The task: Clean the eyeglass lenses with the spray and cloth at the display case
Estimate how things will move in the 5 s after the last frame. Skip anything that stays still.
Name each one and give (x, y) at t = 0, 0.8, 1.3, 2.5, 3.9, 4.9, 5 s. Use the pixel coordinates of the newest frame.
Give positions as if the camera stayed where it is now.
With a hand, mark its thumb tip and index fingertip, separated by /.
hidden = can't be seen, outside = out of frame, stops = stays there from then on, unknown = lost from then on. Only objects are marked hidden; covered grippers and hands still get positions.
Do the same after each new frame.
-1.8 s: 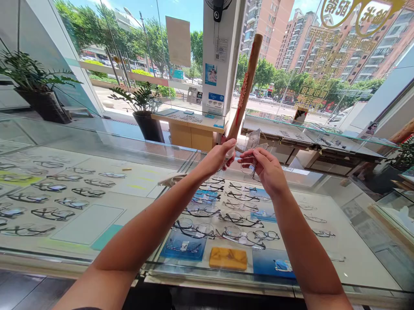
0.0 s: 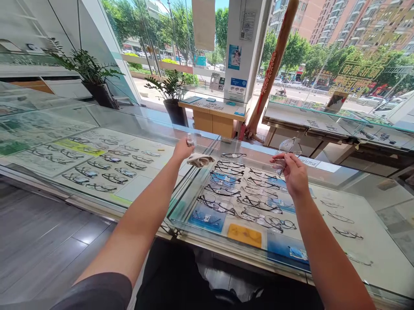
thin metal-framed eyeglasses: (285, 155) (286, 155) (287, 154) (289, 134) (294, 119) stops
beige cleaning cloth: (201, 160) (210, 159) (200, 151) (293, 142) (287, 146) (286, 142) (285, 141)
left hand: (194, 149)/(192, 144) (210, 161)/(209, 159) (203, 134)/(201, 140) (279, 123)/(274, 131) (286, 142)/(283, 138) (287, 136)/(284, 140) (287, 137)/(282, 143)
right hand: (284, 155)/(277, 158) (284, 155)/(277, 157) (285, 155)/(278, 157) (305, 122)/(293, 125) (294, 127)/(284, 128) stops

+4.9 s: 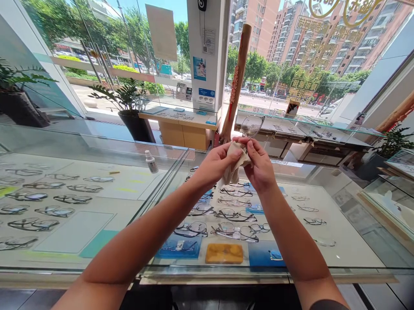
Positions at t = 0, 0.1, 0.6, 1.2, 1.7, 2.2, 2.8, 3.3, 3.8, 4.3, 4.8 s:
left hand: (244, 151)/(245, 153) (245, 151)/(244, 156) (246, 152)/(243, 148) (238, 141)/(234, 155) (246, 154)/(246, 147) (245, 153)/(243, 153) (247, 156)/(246, 155) (247, 158)/(246, 151) (242, 149)/(243, 145) (237, 142)/(241, 145) (238, 142)/(245, 146)
right hand: (248, 142)/(242, 141) (248, 142)/(242, 142) (244, 143)/(237, 140) (243, 145)/(235, 139) (247, 142)/(245, 143) (246, 143)/(245, 144) (249, 143)/(249, 145) (248, 144)/(248, 145) (245, 147)/(244, 149) (239, 149)/(240, 144) (244, 147)/(242, 146)

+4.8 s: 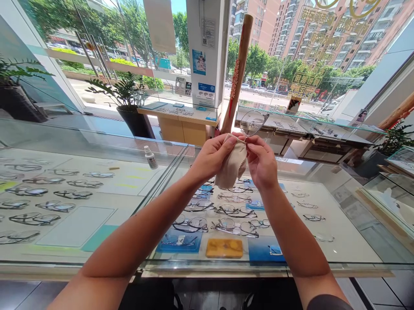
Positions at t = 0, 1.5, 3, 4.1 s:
thin metal-framed eyeglasses: (248, 130) (245, 125) (249, 130) (246, 142)
beige cleaning cloth: (231, 164) (228, 158) (234, 160) (220, 154)
left hand: (238, 138)/(245, 142) (239, 140)/(238, 140) (245, 152)/(247, 148) (218, 121)/(223, 140)
right hand: (245, 142)/(242, 142) (244, 145)/(234, 135) (248, 139)/(243, 139) (247, 143)/(242, 148)

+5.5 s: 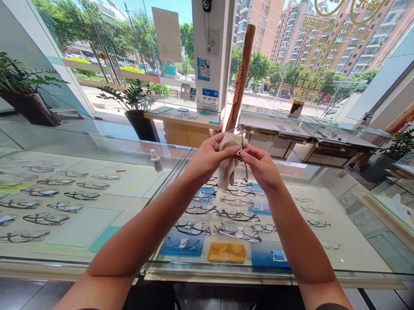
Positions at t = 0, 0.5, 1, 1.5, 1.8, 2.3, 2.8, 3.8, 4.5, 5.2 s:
thin metal-framed eyeglasses: (243, 152) (241, 156) (242, 163) (241, 158) (238, 154) (240, 151) (238, 152) (236, 158) (237, 152) (235, 158)
left hand: (242, 149)/(240, 142) (242, 155)/(237, 146) (241, 149)/(235, 154) (242, 153)/(239, 143) (243, 151)/(237, 144) (236, 138)/(237, 141) (235, 138)/(232, 145) (235, 137)/(230, 148) (238, 154)/(235, 141) (232, 134)/(224, 150)
right hand: (240, 153)/(237, 158) (237, 157)/(230, 153) (239, 165)/(234, 168) (241, 155)/(239, 161) (233, 158)/(235, 163) (239, 150)/(237, 158) (240, 150)/(238, 158) (229, 162)/(226, 162) (238, 152)/(237, 158) (233, 158)/(230, 161)

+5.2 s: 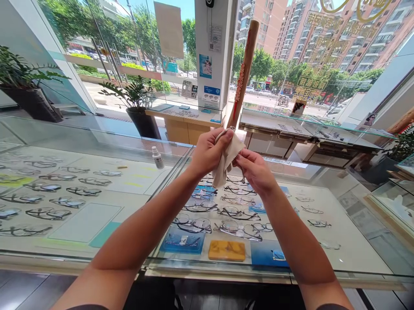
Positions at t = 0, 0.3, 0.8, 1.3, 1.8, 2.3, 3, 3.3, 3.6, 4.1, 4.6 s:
thin metal-framed eyeglasses: (237, 156) (242, 151) (239, 155) (243, 146) (248, 145) (241, 146) (256, 143) (262, 144) (259, 146) (261, 150) (257, 154)
beige cleaning cloth: (227, 156) (227, 156) (227, 158) (222, 150) (223, 146) (222, 152) (220, 163) (183, 160) (176, 165) (164, 175) (164, 175)
left hand: (235, 132)/(226, 148) (234, 137)/(234, 144) (243, 142)/(234, 145) (219, 118)/(221, 135) (213, 120)/(216, 127) (242, 146)/(249, 141) (221, 139)/(227, 147) (188, 139)/(190, 144) unknown
right hand: (236, 156)/(232, 159) (243, 150)/(239, 157) (236, 156)/(231, 158) (245, 148)/(242, 154) (247, 146)/(244, 151) (238, 154)/(235, 160) (255, 144)/(251, 150) (264, 143)/(260, 149) (262, 147)/(261, 151) (263, 149)/(262, 154) (261, 154)/(263, 161)

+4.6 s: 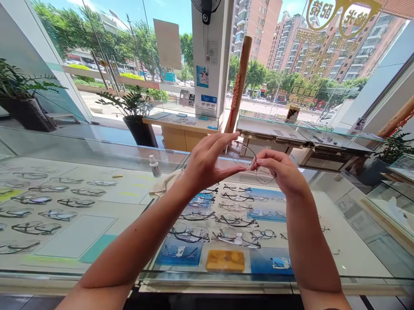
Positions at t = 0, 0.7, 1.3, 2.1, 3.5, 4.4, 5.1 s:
thin metal-framed eyeglasses: (252, 161) (240, 141) (238, 138) (239, 139) (236, 140) (239, 140) (240, 140)
left hand: (246, 170)/(242, 138) (234, 147)/(216, 124) (232, 144)/(216, 121) (230, 142)/(216, 126) (229, 143)/(214, 126) (230, 145)/(218, 128) (230, 145)/(218, 130)
right hand: (256, 161)/(258, 168) (258, 152)/(272, 134) (254, 149)/(267, 135) (257, 147)/(266, 133) (254, 149)/(261, 137) (256, 149)/(264, 137) (257, 148)/(264, 136)

